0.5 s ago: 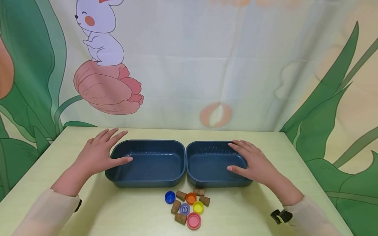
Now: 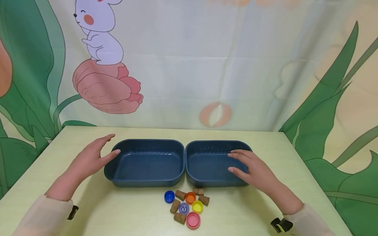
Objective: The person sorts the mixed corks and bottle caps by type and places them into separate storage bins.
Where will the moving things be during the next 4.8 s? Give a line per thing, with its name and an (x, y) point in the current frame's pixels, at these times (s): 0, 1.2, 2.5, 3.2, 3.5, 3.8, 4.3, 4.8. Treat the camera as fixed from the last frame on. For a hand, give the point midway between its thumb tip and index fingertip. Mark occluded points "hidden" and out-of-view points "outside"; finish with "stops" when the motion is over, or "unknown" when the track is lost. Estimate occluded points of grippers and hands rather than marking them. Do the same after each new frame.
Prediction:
left hand: (122, 141) (109, 152) (112, 159) (112, 160) stops
right hand: (221, 158) (210, 181) (202, 191) (200, 191) (199, 192) (200, 193) (201, 192) (202, 191)

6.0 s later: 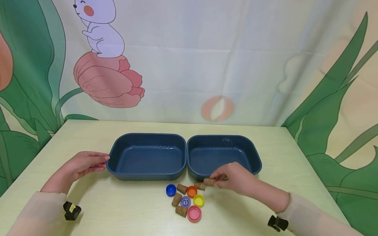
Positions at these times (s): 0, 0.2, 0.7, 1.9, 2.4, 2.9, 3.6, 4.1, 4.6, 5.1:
brown cork: (209, 182) (209, 180) (213, 175) (218, 147) (218, 139) (218, 137) (217, 137) (213, 139) (211, 143) (209, 147)
right hand: (206, 175) (206, 174) (209, 170) (213, 144) (213, 137) (214, 133) (212, 134) (208, 135) (207, 138) (204, 142)

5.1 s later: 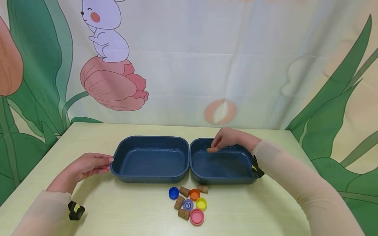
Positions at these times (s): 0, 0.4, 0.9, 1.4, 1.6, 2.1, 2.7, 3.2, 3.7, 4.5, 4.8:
brown cork: (212, 149) (210, 153) (208, 155) (208, 156) stops
right hand: (207, 145) (205, 147) (204, 149) (203, 150) (203, 150) (202, 152) (202, 152) (202, 151) (205, 145) (216, 136) (217, 141)

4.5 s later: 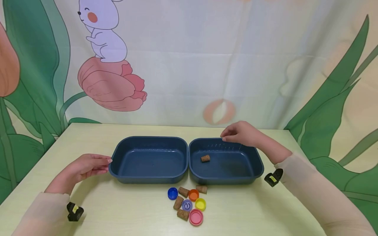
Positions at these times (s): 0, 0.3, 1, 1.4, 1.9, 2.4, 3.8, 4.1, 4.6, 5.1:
right hand: (214, 136) (216, 141) (213, 163) (211, 176) (206, 192) (201, 195) (196, 195) (195, 195) (196, 194) (197, 191)

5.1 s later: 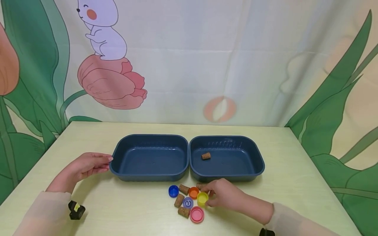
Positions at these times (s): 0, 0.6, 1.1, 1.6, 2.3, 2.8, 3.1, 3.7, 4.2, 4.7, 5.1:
yellow bottle cap: (203, 199) (200, 187) (191, 177) (186, 167) (177, 153) (164, 146) (157, 141) (146, 138) (142, 139) (141, 145) (142, 148)
right hand: (198, 189) (196, 181) (189, 172) (184, 163) (176, 150) (163, 142) (157, 138) (148, 135) (144, 136) (144, 142) (144, 145)

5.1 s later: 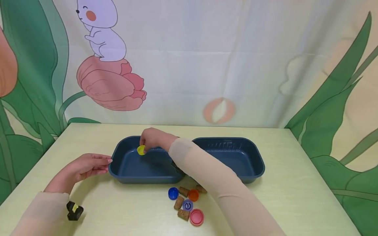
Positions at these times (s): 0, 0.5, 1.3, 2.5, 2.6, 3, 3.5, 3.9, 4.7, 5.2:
yellow bottle cap: (142, 149) (139, 152) (141, 157) (145, 160) stops
right hand: (143, 146) (141, 148) (143, 151) (146, 154) (146, 155) (147, 153) (145, 142) (150, 133) (181, 142) (197, 155)

